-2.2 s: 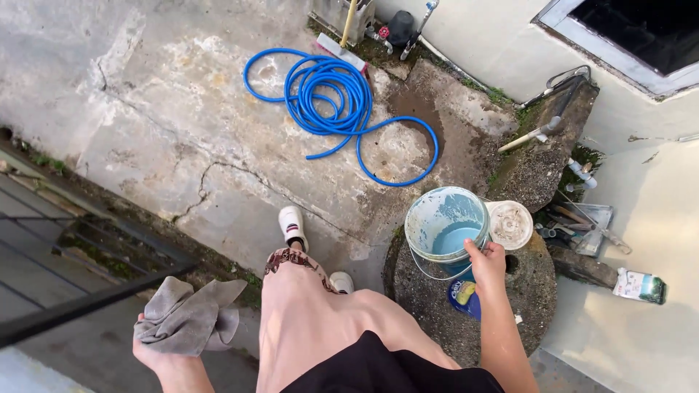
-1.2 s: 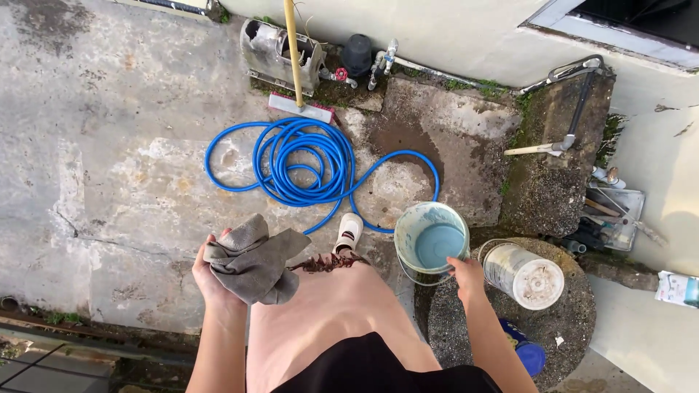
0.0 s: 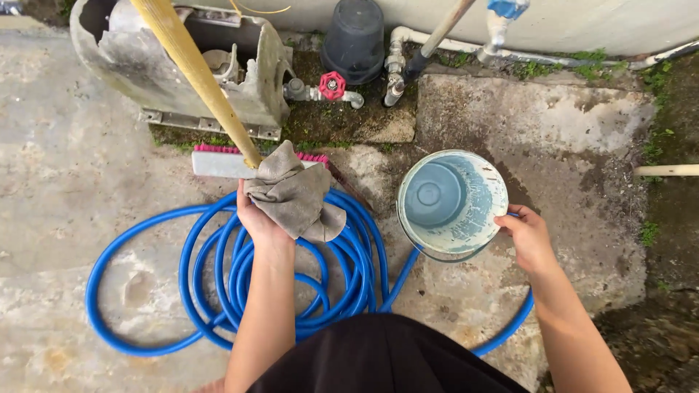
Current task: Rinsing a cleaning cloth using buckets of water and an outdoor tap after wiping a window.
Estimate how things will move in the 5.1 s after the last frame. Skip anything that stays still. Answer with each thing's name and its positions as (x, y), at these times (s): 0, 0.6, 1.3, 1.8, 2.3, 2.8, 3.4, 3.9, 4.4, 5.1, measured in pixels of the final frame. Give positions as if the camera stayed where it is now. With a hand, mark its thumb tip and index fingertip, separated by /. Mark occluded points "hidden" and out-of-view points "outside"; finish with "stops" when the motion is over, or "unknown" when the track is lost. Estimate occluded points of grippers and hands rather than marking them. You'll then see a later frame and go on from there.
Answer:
grey cleaning cloth: (295, 194) (363, 157) (408, 130) (433, 112) (408, 118) (421, 108) (417, 97) (390, 115) (399, 120) (374, 133)
blue paint-stained bucket: (450, 204) (451, 182) stops
blue tap handle: (507, 8) (507, 8) outside outside outside outside outside hidden hidden hidden
thin reddish-brown stick: (345, 183) (345, 183) (345, 183) (345, 183) (345, 183) (345, 183) (345, 183) (345, 183) (352, 190) (283, 203)
left hand: (243, 185)/(264, 179) (340, 139)/(332, 134) (419, 105)/(425, 88) (425, 100)/(429, 88) (430, 97)/(397, 95) (409, 131)/(401, 94) (408, 97)/(419, 86) (401, 121)/(374, 74) (388, 113)/(384, 78) (367, 128)/(339, 90)
right hand: (493, 218)/(498, 206) (492, 84)/(532, 32) (496, 24)/(484, 38) (408, 140)/(449, 104) (399, 117)/(419, 112) (425, 102)/(441, 97) (410, 118)/(448, 74) (396, 154)/(397, 120) (356, 191)/(362, 188) (352, 218)/(354, 201)

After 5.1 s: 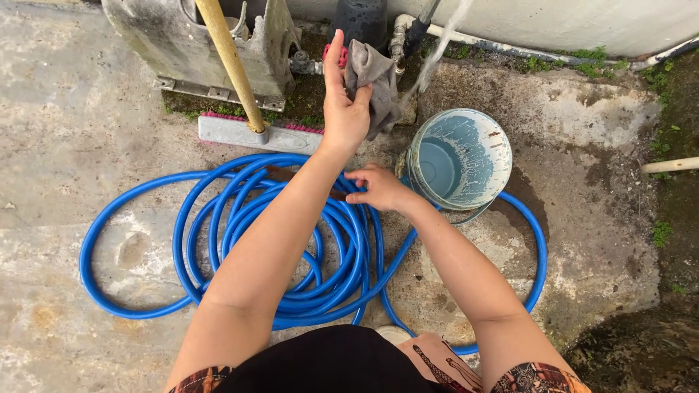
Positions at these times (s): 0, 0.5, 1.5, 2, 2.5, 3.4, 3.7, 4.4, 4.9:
grey cleaning cloth: (374, 85) (405, 86) (429, 70) hidden hidden (420, 72) (436, 70) (421, 70) (448, 76)
thin reddish-brown stick: (283, 171) (283, 171) (229, 209) hidden hidden hidden hidden hidden hidden
left hand: (367, 81)/(340, 35) (360, 159)/(360, 125) (275, 221)/(272, 215) outside (226, 278)/(215, 269) (315, 116)/(326, 113) (320, 132)/(330, 128) (395, 122)/(364, 75) (436, 56)/(427, 46)
right hand: (351, 191)/(354, 175) (419, 71)/(395, 71) (431, 47)/(457, 39) unknown

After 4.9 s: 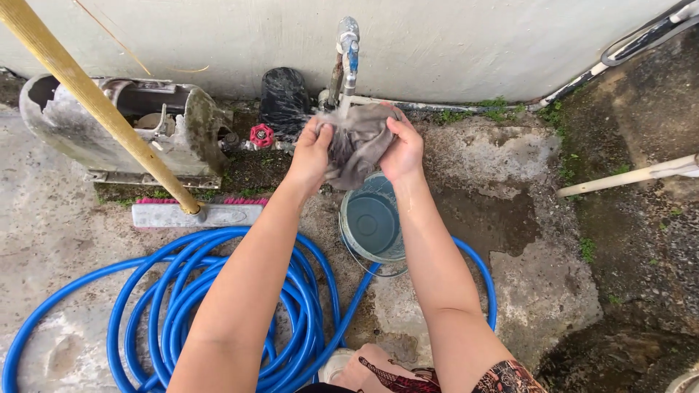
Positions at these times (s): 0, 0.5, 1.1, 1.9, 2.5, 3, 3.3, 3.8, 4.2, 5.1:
grey cleaning cloth: (356, 142) (347, 125) (343, 140) (329, 137) (297, 181) (223, 263) (214, 271) (201, 275) (204, 257) (189, 261)
blue paint-stained bucket: (377, 221) (377, 221) (377, 221) (377, 221) (377, 221) (372, 209) (324, 180) (300, 205) stops
left hand: (339, 128)/(333, 119) (345, 106)/(318, 86) (358, 135)/(346, 124) (334, 141)/(326, 141) (287, 167)/(278, 173) (200, 238)/(188, 260) (185, 246)/(173, 270) (172, 250)/(159, 277) (138, 257)/(130, 272) (176, 266)/(167, 257)
right hand: (391, 119)/(382, 102) (385, 102)/(331, 106) (315, 174)/(320, 163) (292, 179)/(312, 152) (294, 206)/(325, 150) (330, 225)/(320, 167) (310, 208)/(264, 186) (285, 222)/(252, 197) (220, 240)/(208, 248) (191, 216)/(199, 211)

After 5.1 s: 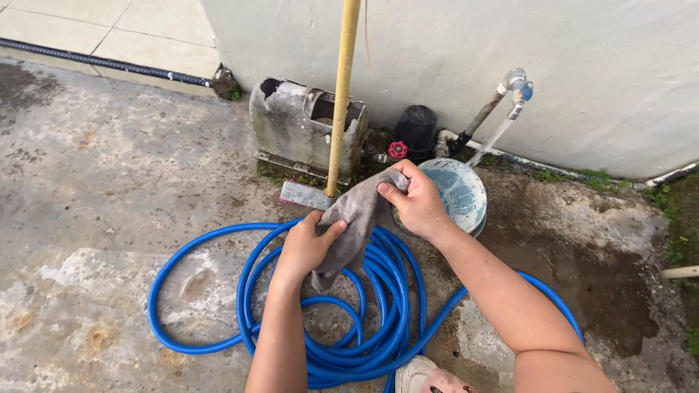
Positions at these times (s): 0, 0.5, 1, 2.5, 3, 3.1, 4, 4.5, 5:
grey cleaning cloth: (355, 222) (375, 203) (400, 202) (459, 174) (442, 207) stops
left hand: (351, 220)/(331, 218) (340, 218)/(347, 212) (371, 228)/(365, 205) (361, 234)/(360, 218) (357, 234)/(356, 219) (356, 234)/(356, 219) (361, 234)/(359, 220) stops
right hand: (377, 184)/(383, 182) (387, 207)/(398, 156) (419, 175)/(418, 163) (488, 149)/(499, 122) (500, 140)/(520, 121) (502, 140)/(522, 121) (477, 221)/(484, 231) (481, 216)/(486, 224) (496, 178)/(507, 167)

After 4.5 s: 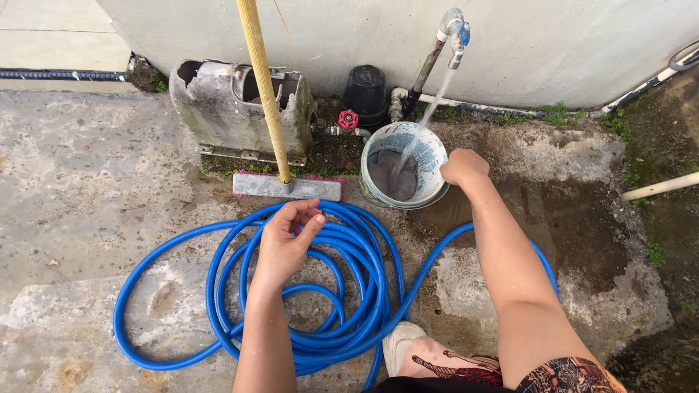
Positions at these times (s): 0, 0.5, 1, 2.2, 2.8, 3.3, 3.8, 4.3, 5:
right hand: (445, 170)/(452, 177) (453, 130)/(463, 116) (463, 34)/(468, 3) (469, 39)/(456, 25) (467, 39)/(454, 26) (467, 41)/(457, 25) (467, 41)/(455, 28) stops

